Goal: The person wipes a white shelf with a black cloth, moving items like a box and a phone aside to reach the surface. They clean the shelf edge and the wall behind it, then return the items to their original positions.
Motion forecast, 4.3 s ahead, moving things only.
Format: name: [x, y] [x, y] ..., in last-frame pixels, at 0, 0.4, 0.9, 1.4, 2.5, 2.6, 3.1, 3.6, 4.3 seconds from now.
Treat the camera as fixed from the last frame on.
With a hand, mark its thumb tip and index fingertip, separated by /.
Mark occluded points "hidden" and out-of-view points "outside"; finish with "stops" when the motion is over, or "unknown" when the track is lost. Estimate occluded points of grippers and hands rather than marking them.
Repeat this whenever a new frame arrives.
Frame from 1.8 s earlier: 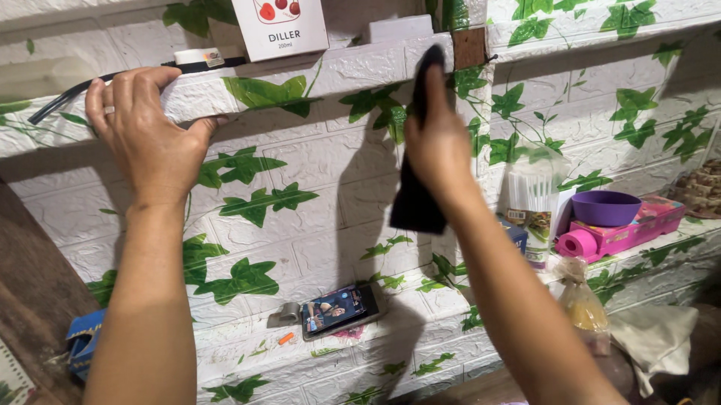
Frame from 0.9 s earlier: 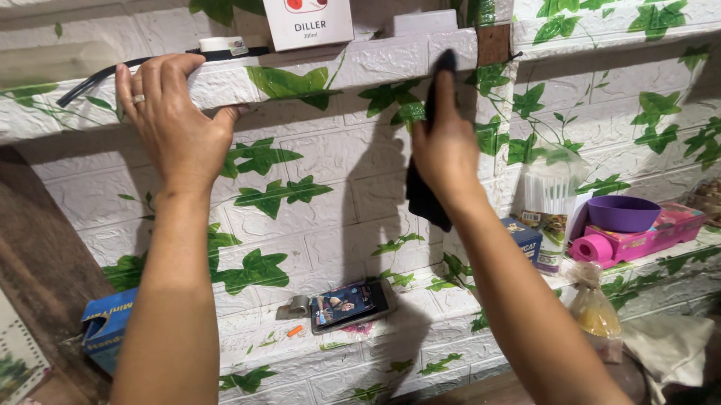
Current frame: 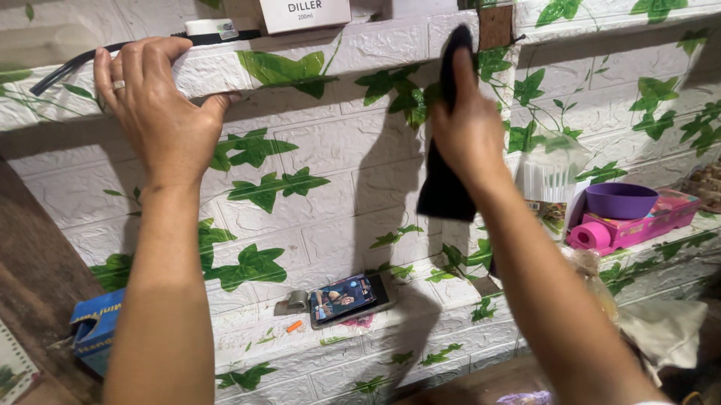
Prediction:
black cloth: [444, 174] [443, 180] [432, 176] [438, 158] [384, 169] [404, 166] [354, 192] [342, 186] [350, 182]
red and white Diller box: [305, 15] [305, 15] [305, 15] [305, 15] [307, 40] [324, 35] hidden hidden [176, 24]
left hand: [218, 97]/[183, 58] [219, 94]/[184, 57] [217, 98]/[183, 59] [218, 98]/[185, 61] [394, 78]/[260, 7] [366, 19]/outside unknown
right hand: [439, 101]/[466, 52] [443, 112]/[474, 55] [427, 104]/[436, 43] [428, 73]/[439, 19] [378, 76]/[423, 21] [394, 87]/[419, 22] [331, 119]/[321, 54] [318, 112]/[313, 42] [329, 95]/[330, 34]

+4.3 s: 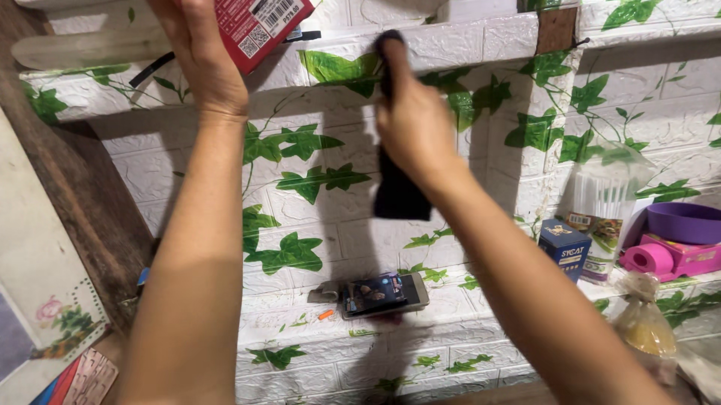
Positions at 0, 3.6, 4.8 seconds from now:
black cloth: [399, 182] [415, 207] [445, 162]
red and white Diller box: [259, 27] [422, 17] [422, 17]
left hand: [190, 2]/outside outside [240, 55]/[251, 49]
right hand: [388, 97]/[395, 38] [400, 134]/[394, 72] [451, 117]/[476, 57]

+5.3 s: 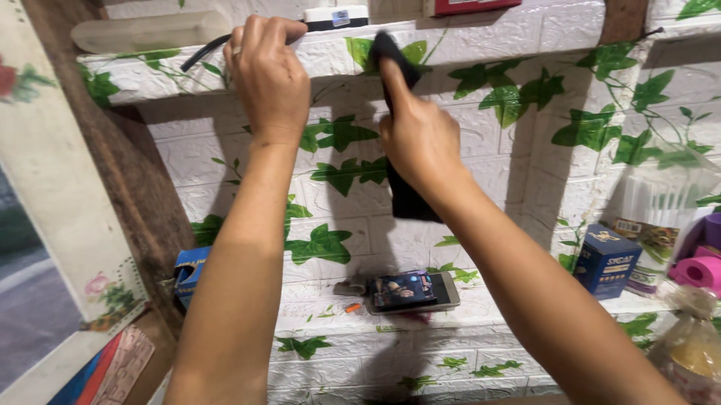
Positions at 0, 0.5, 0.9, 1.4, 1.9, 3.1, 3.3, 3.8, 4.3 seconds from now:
black cloth: [408, 191] [385, 205] [374, 210] [371, 208] [419, 188] [382, 200] [368, 189] [336, 201] [390, 221]
left hand: [281, 45]/[298, 36] [283, 41]/[299, 31] [286, 43]/[302, 32] [287, 45]/[302, 35] [284, 43]/[302, 34] [289, 44]/[311, 29] [286, 44]/[308, 27] [338, 134]/[323, 122] [324, 146]/[330, 129]
right hand: [395, 122]/[388, 57] [363, 130]/[358, 64] [357, 136]/[360, 68] [349, 134]/[358, 65] [408, 109]/[421, 41] [356, 127]/[351, 57] [345, 121]/[344, 52] [350, 151]/[336, 125] [360, 139]/[359, 123]

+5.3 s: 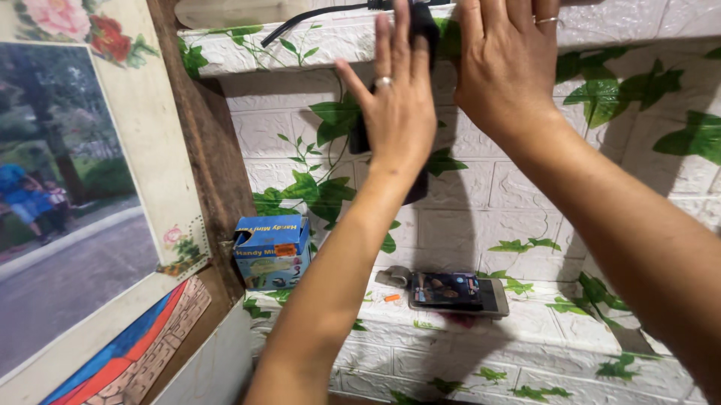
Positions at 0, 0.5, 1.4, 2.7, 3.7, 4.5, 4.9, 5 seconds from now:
black cloth: [389, 118] [374, 125] [400, 123] [346, 109] [274, 124] [215, 120] [215, 124] [218, 128]
left hand: [405, 78]/[421, 24] [393, 80]/[395, 39] [425, 82]/[429, 46] [363, 81]/[372, 31] [282, 103]/[274, 44] [220, 75]/[200, 35] [214, 76]/[198, 54] [224, 80]/[212, 57]
right hand: [477, 47]/outside [484, 55]/outside [477, 54]/[474, 4] [493, 55]/outside [502, 56]/[459, 14] [500, 52]/[464, 25] [501, 60]/[462, 24] [500, 61]/[460, 20]

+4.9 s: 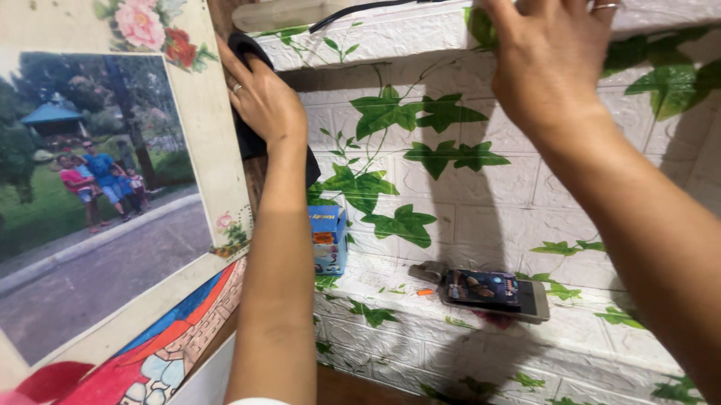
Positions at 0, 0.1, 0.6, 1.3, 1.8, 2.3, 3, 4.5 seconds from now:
black cloth: [261, 118] [263, 122] [350, 131] [504, 122] [565, 98] [629, 104] outside outside
left hand: [261, 74]/[248, 54] [269, 77]/[259, 56] [369, 104]/[366, 65] [577, 75]/[580, 57] [668, 72]/[677, 44] unknown
right hand: [540, 44]/[496, 8] [539, 45]/[493, 4] [536, 74]/[502, 9] outside outside outside outside outside

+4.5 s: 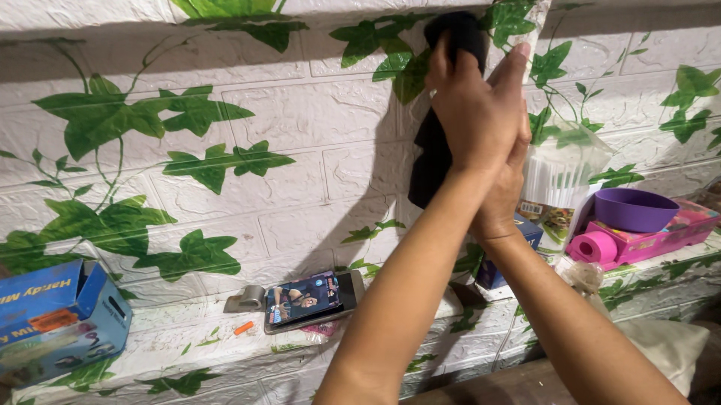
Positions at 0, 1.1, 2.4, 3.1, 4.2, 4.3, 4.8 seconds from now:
black cloth: [442, 113] [450, 119] [446, 99] [458, 94] [445, 127] stops
left hand: [526, 51]/[469, 43] [519, 116]/[476, 78] [498, 125]/[466, 90] [501, 101]/[465, 60] [482, 128]/[461, 89] [484, 128]/[464, 97] [489, 134]/[460, 102]
right hand: [461, 146]/[508, 106] [463, 138]/[505, 98] [474, 146]/[511, 102] [491, 154]/[526, 102] [486, 148]/[515, 106] stops

